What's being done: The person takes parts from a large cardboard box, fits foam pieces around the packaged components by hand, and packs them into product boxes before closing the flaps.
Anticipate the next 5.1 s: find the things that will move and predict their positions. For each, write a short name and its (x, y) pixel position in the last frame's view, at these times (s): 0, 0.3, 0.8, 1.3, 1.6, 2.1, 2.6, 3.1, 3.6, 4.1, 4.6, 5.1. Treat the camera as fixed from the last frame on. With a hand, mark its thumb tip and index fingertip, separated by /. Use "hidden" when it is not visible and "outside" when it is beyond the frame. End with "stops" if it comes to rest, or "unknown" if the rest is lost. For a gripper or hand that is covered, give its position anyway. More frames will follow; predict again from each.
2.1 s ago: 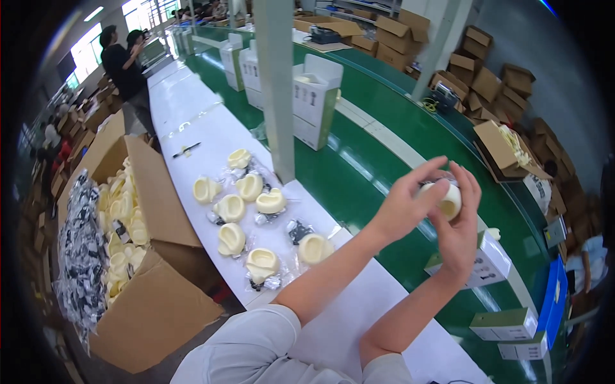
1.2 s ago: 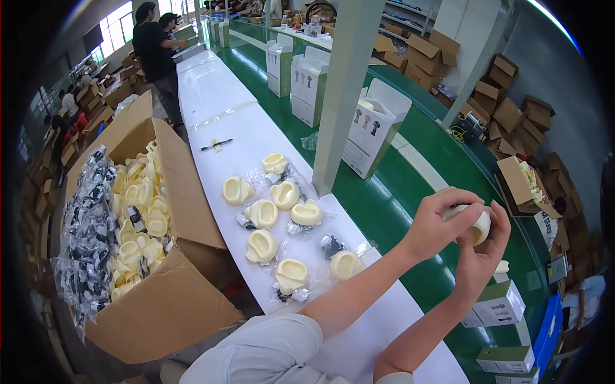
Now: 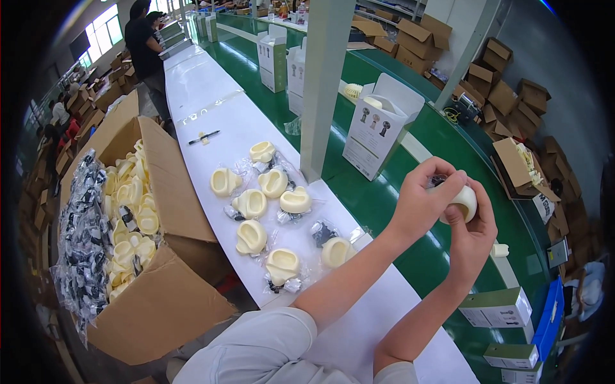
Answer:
cream plastic part with bagged cable: (457, 202) (457, 202) (418, 103) hidden hidden hidden (425, 189) hidden hidden hidden hidden hidden
white and green product box: (379, 132) (379, 132) (379, 132) (381, 136) (406, 136) (413, 166) (417, 195) (427, 200) (436, 209) (437, 222) (498, 270) (498, 270)
left hand: (461, 178)/(455, 180) (459, 177)/(454, 182) (366, 130)/(369, 140) (397, 141)/(395, 155) (398, 145)/(396, 143) (413, 162)/(412, 142) (417, 164)/(416, 143) (431, 180)/(425, 167) (442, 184)/(435, 170) (450, 192)/(448, 178) (124, 176)/(118, 177) (122, 197)/(114, 193)
right hand: (447, 204)/(464, 183) (454, 199)/(466, 181) (425, 105)/(425, 94) (413, 146)/(415, 122) (406, 166)/(412, 144) (419, 176)/(423, 167) (462, 198)/(462, 193) (448, 193)/(453, 186) (451, 199)/(457, 201) (465, 201)/(466, 203) (514, 204)/(515, 197) (526, 224)/(524, 217)

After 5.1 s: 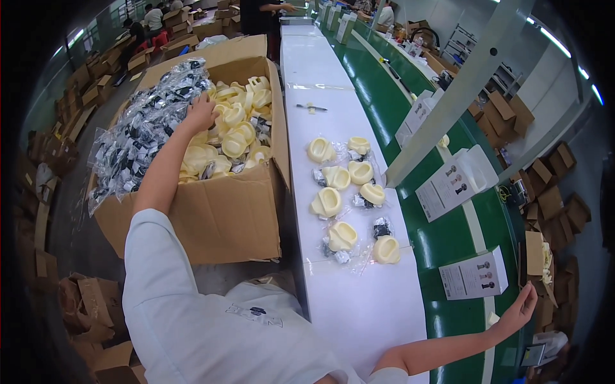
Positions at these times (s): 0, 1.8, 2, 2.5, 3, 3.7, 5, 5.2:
cream plastic part with bagged cable: hidden (492, 244) (481, 243) (476, 262) (499, 220) (490, 253) hidden hidden
white and green product box: (454, 186) (454, 186) (454, 186) (454, 186) (454, 186) (492, 240) (481, 274) (472, 272)
left hand: (215, 112)/(209, 104) (497, 231)/(500, 223) (488, 222)/(493, 228) (493, 230)/(485, 253) (471, 189)/(472, 210) (482, 234)/(487, 228) (483, 260)/(483, 254) (481, 255)/(488, 251)
right hand: (529, 288)/(528, 284) (498, 244)/(513, 238) (477, 249)/(500, 236) (473, 266)/(484, 250) (503, 220)/(511, 211) (473, 256)/(491, 244) (485, 279)/(487, 282) (491, 283)/(493, 283)

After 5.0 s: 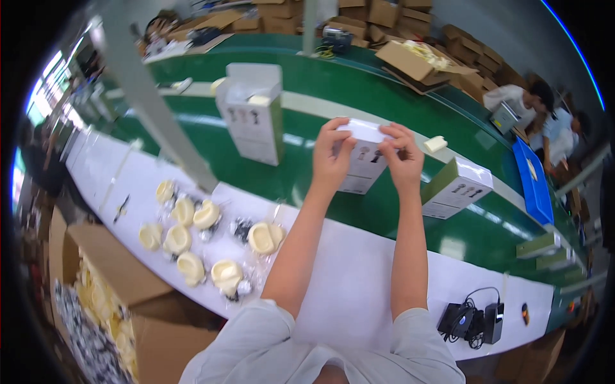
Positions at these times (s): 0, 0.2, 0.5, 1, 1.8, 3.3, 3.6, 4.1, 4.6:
white and green product box: (363, 158) (354, 164) (473, 200) stops
cream plastic part with bagged cable: hidden hidden hidden hidden (93, 305) (77, 304) (251, 335) (331, 182) (419, 155)
left hand: (354, 139)/(348, 134) (343, 142)/(346, 130) (95, 225)/(97, 220) (106, 296)/(101, 296) (94, 301)/(97, 305) (81, 310)/(85, 317) (238, 331)/(227, 333) (310, 177)/(306, 177) (329, 114)/(334, 108)
right hand: (379, 146)/(386, 146) (392, 138)/(394, 136) (429, 118)/(424, 111) (434, 142)/(428, 134) (385, 177)/(385, 173) (316, 233)/(316, 223) (262, 302)/(239, 270) (340, 177)/(343, 146) (421, 148)/(427, 127)

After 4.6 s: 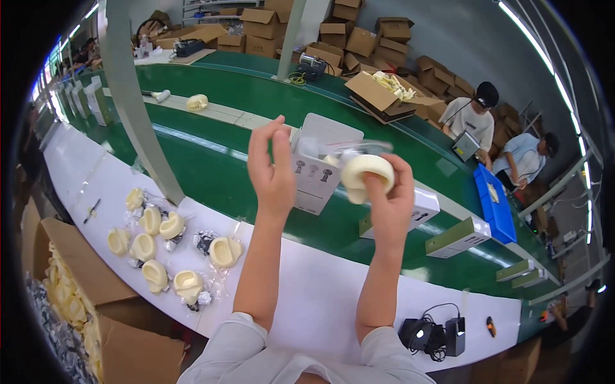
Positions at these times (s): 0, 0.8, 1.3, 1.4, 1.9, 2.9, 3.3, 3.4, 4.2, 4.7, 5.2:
white and green product box: (317, 173) (341, 177) (350, 185) (349, 189) (357, 195) (389, 206) stops
left hand: (288, 138)/(293, 133) (321, 146)/(329, 140) (338, 162)/(340, 145) (343, 162)/(346, 147) (354, 177)/(350, 168) (379, 188)/(384, 184) outside/(425, 379) outside (362, 358)/(389, 344) (377, 326)/(402, 304) (387, 301)/(407, 279)
right hand: (368, 170)/(376, 152) (329, 182)/(331, 162) (353, 185)/(378, 170) (356, 186)/(381, 170) (382, 185)/(390, 179) (425, 205)/(436, 193) (488, 360)/(502, 326) (479, 345)/(487, 310) (427, 311)/(419, 283) (414, 299)/(410, 279) (403, 285)/(399, 272)

